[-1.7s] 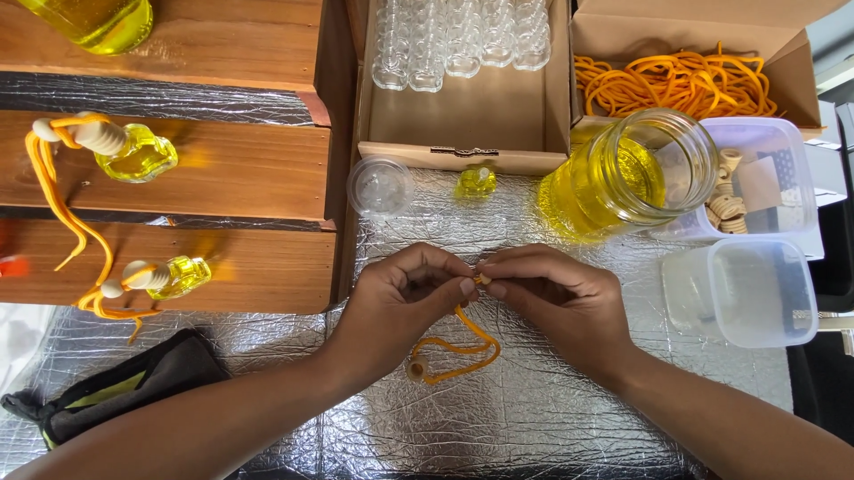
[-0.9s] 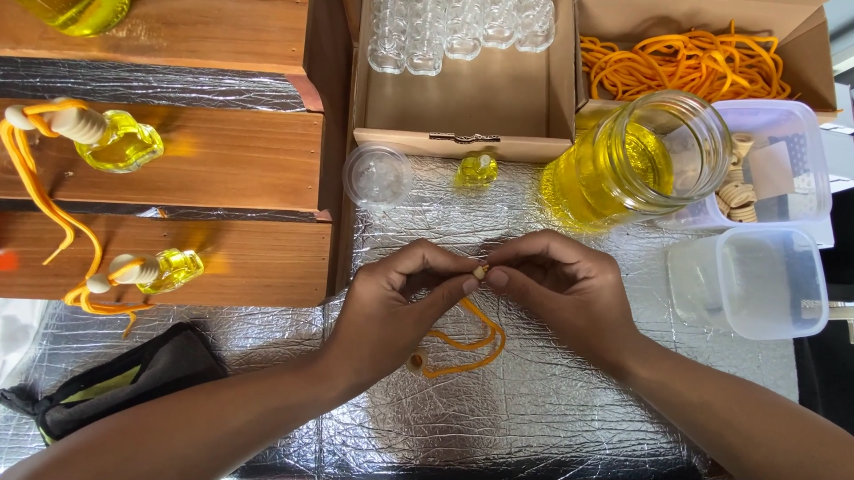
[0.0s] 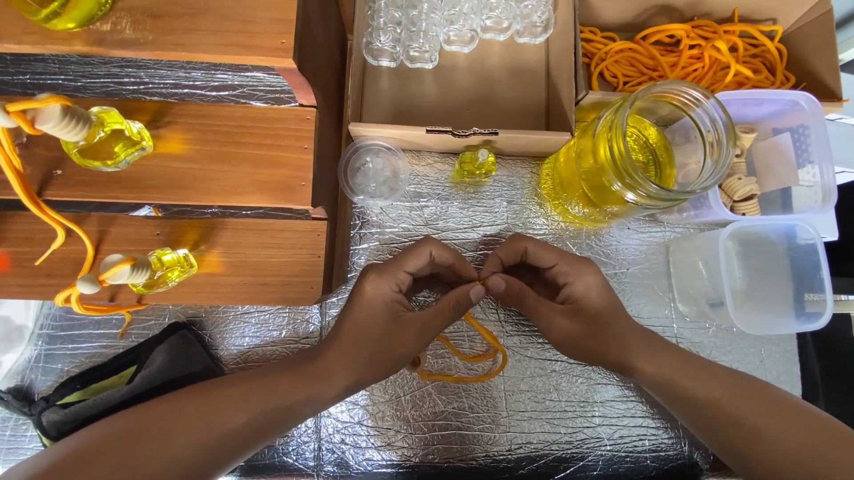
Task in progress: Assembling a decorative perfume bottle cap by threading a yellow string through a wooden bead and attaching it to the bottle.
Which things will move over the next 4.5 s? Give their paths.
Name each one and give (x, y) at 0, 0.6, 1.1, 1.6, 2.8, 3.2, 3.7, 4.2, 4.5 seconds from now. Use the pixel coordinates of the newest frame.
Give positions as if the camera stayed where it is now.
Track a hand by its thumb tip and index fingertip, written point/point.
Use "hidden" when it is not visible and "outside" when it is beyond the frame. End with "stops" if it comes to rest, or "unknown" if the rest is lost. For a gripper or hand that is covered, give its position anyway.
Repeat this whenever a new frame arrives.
orange-yellow string: (491, 349) (476, 319) (474, 309) (487, 281) (491, 260) (506, 250) (506, 246) (520, 244) (520, 243)
ribbed wooden bottle cap: (415, 361) hidden hidden hidden (444, 337) (459, 318) (469, 314) (474, 304) (477, 298)
left hand: (480, 294)/(478, 279) (480, 296)/(473, 290) (479, 296)/(469, 285) (482, 303)/(471, 294) (478, 299)/(469, 291) (481, 303)/(473, 295) (483, 299)/(475, 288) (487, 306)/(480, 276) (492, 316)/(489, 257)
right hand: (489, 281)/(483, 280) (525, 237)/(508, 238) (487, 273)/(479, 278) (503, 266)/(498, 267) (494, 268)/(495, 275) (505, 259)/(505, 271) (489, 270)/(482, 264) (505, 268)/(497, 271) (504, 269)/(497, 274)

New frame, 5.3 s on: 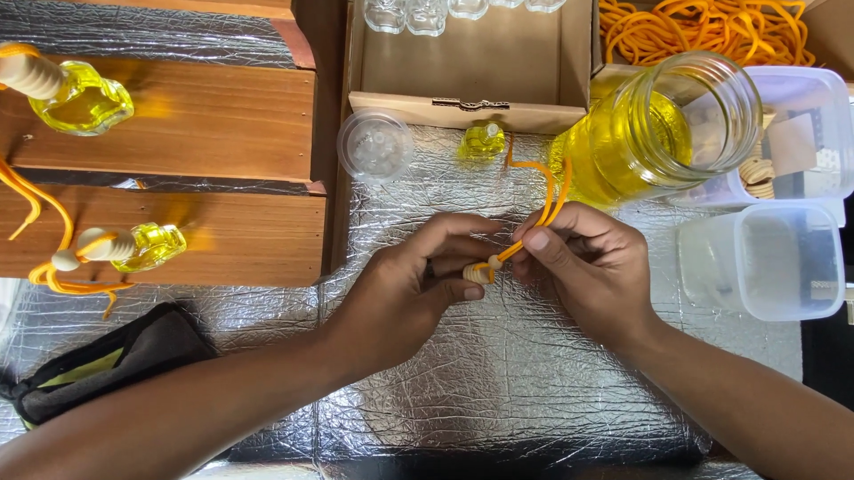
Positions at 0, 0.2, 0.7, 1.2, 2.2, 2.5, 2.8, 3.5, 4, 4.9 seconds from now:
orange-yellow string: (548, 211) (538, 214) (530, 230) (551, 224) (533, 219) (541, 219) (534, 225) (540, 202) (528, 217) (564, 149)
small round wooden bead: (495, 261) (489, 258) (493, 262) (497, 266) hidden hidden hidden (499, 270) (485, 268) (531, 177)
ribbed wooden bottle cap: (478, 273) (477, 271) (487, 284) (484, 269) hidden hidden hidden (485, 283) (475, 276) (517, 192)
left hand: (477, 291)/(495, 233) (482, 287)/(497, 246) (493, 303)/(507, 270) (484, 280)/(494, 259) (492, 291)/(498, 270) (499, 292)/(498, 296) (500, 298)/(482, 313) (498, 305)/(496, 268) (493, 295)/(472, 233) (479, 215)/(468, 135)
right hand: (531, 237)/(522, 239) (523, 248)/(511, 239) (500, 278)/(496, 272) (512, 258)/(511, 259) (499, 272)/(496, 265) (506, 266)/(503, 259) (499, 273)/(497, 272) (510, 246)/(514, 263) (482, 290)/(476, 260) (520, 196)/(530, 188)

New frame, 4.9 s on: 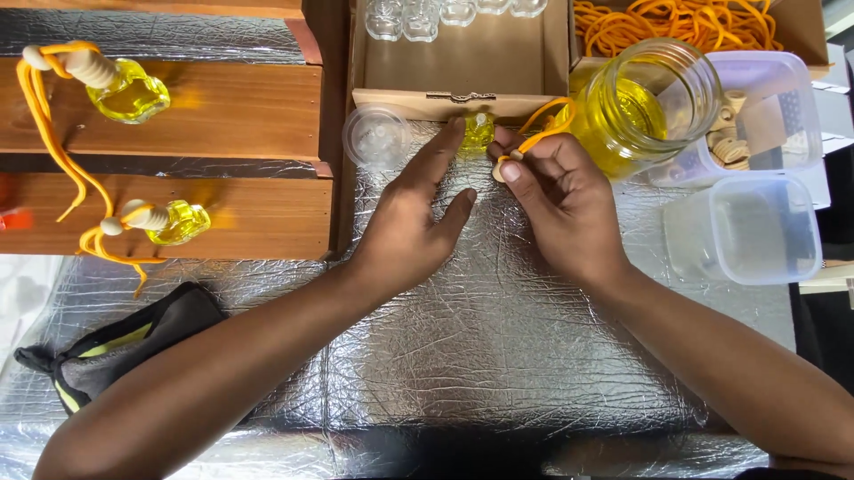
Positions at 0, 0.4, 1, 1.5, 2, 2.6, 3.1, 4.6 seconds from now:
small glass bottle of yellow perfume: (475, 131) (464, 176) (492, 249) (482, 247) (481, 241) (489, 235) (492, 245) (493, 244)
orange-yellow string: (544, 128) (551, 141) (538, 155) (517, 171) (518, 168) (528, 155) (547, 168) (533, 160)
small round wooden bead: (516, 155) (522, 179) (525, 197) (505, 219) (503, 208) (520, 195) (522, 204) (518, 197)
ribbed wooden bottle cap: (504, 169) (511, 194) (511, 215) (496, 234) (497, 223) (508, 210) (510, 222) (508, 215)
left hand: (472, 194)/(459, 121) (463, 199)/(462, 144) (494, 268)/(502, 236) (487, 262)/(468, 215) (486, 257)/(469, 213) (485, 255)/(483, 230) (483, 261)/(480, 241) (482, 255)/(503, 234)
right hand: (508, 172)/(516, 165) (512, 192)/(522, 190) (521, 217)/(517, 206) (505, 234)/(499, 213) (503, 233)/(489, 202) (514, 219)/(501, 193) (513, 236)/(516, 209) (516, 227)/(512, 200)

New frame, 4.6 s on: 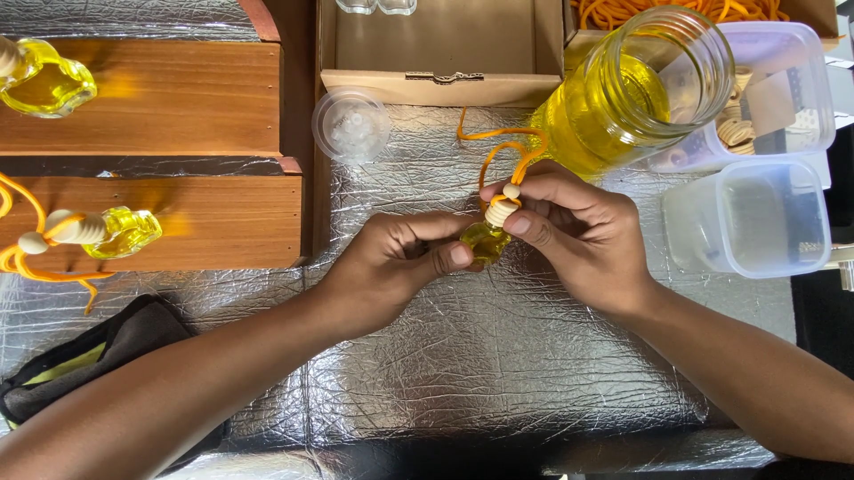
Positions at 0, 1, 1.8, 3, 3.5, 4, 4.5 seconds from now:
small glass bottle of yellow perfume: (484, 241) (481, 241) (477, 241) (476, 236) (471, 242) (466, 244) (478, 235)
orange-yellow string: (527, 149) (536, 157) (537, 158) (524, 156) (525, 161) (534, 174) (520, 153)
small round wooden bead: (511, 191) (513, 201) (510, 198) (505, 197) (501, 201) (503, 210) (511, 192)
ribbed wooden bottle cap: (500, 211) (499, 219) (496, 217) (493, 215) (489, 220) (489, 227) (499, 212)
left hand: (473, 257)/(495, 231) (474, 265)/(494, 222) (481, 281)/(485, 228) (467, 250)/(466, 219) (477, 279)/(459, 217) (488, 273)/(472, 239) (477, 266)/(479, 209)
right hand: (510, 224)/(504, 194) (503, 230)/(493, 205) (500, 230)/(492, 204) (499, 224)/(484, 205) (495, 232)/(485, 212) (490, 233)/(485, 222) (505, 212)/(489, 210)

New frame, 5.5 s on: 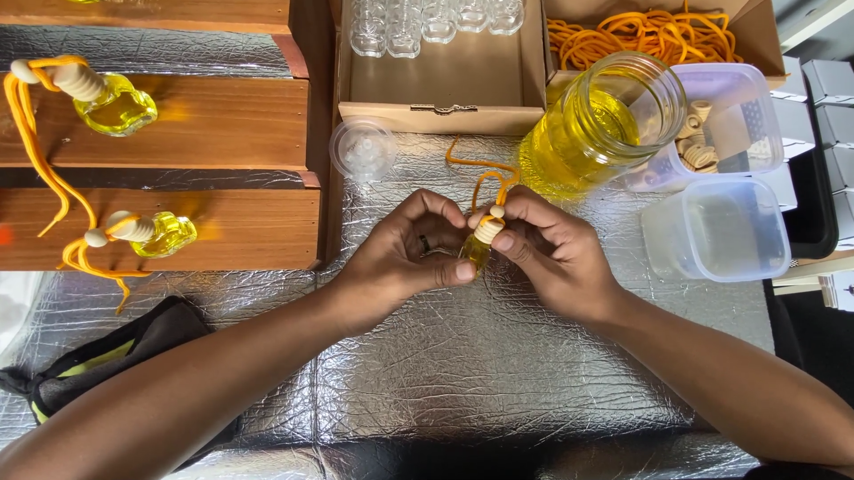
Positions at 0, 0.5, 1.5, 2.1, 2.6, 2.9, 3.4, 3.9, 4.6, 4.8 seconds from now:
small glass bottle of yellow perfume: (475, 251) (462, 247) (463, 254) (475, 250) (481, 260) (475, 260) (470, 265) (457, 275) (473, 253) (466, 248)
orange-yellow string: (502, 177) (513, 186) (502, 187) (490, 180) (496, 182) (498, 183) (481, 190) (467, 201) (513, 198) (505, 196)
small round wooden bead: (496, 211) (497, 225) (492, 230) (496, 207) (495, 215) (495, 222) (488, 232) (479, 252) (497, 235) (477, 214)
ribbed wooden bottle cap: (488, 229) (483, 238) (480, 244) (486, 226) (489, 235) (488, 241) (481, 251) (472, 265) (488, 247) (470, 229)
left hand: (469, 266)/(459, 221) (475, 267)/(471, 233) (474, 276)/(462, 243) (476, 257)/(488, 254) (479, 263)/(484, 255) (474, 278)/(478, 247) (481, 292)/(472, 258) (500, 295)/(460, 268) (483, 286)/(492, 230) (461, 260)/(493, 227)
right hand: (496, 228)/(482, 230) (484, 245)/(477, 231) (486, 246)/(475, 237) (494, 230)/(469, 219) (488, 236)/(476, 231) (487, 241)/(475, 238) (487, 252)/(473, 248) (469, 267)/(470, 268) (481, 263)/(493, 236) (478, 257)/(477, 219)

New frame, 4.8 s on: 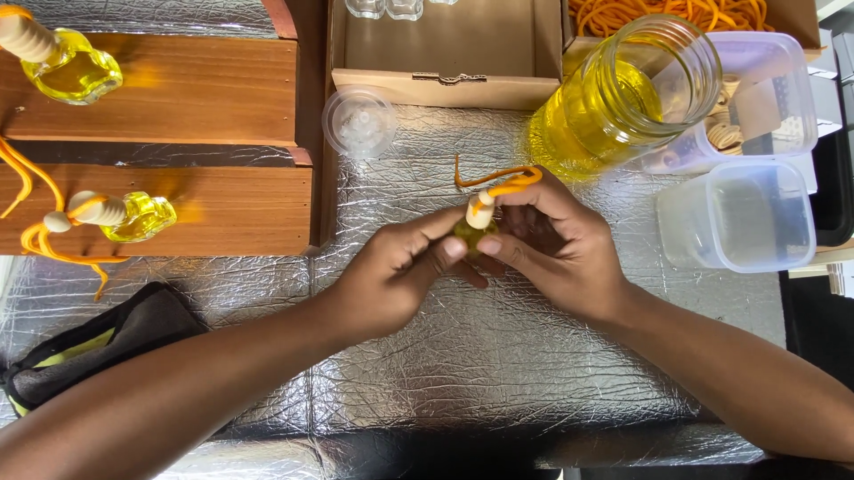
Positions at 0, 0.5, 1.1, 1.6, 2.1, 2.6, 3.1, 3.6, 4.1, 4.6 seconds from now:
small glass bottle of yellow perfume: (474, 235) (476, 218) (480, 252) (507, 182) (545, 165) (487, 183) (489, 155) (474, 150) stops
orange-yellow string: (518, 177) (526, 174) (438, 193) (472, 167) (514, 150) (446, 158) (437, 147) (429, 142) stops
small round wooden bead: (486, 197) (502, 196) (462, 233) (542, 142) (598, 138) (501, 162) (501, 137) (486, 129) stops
ribbed wooden bottle cap: (478, 213) (491, 208) (467, 240) (528, 158) (575, 152) (495, 172) (494, 143) (479, 137) stops
left hand: (468, 248)/(503, 212) (468, 235)/(478, 214) (434, 215)/(455, 217) (434, 191)/(440, 158) (461, 220)/(478, 224) (453, 208)/(463, 177) (461, 211)/(470, 149) (458, 198)/(464, 146) (452, 202)/(454, 144) (447, 197)/(450, 157)
right hand: (486, 244)/(485, 203) (486, 237)/(488, 197) (465, 260)/(459, 234) (511, 193)/(518, 170) (548, 183)/(575, 159) (495, 196)/(502, 160) (507, 169)/(504, 133) (498, 178)/(502, 128) (493, 183)/(493, 128) (500, 184)/(496, 130)

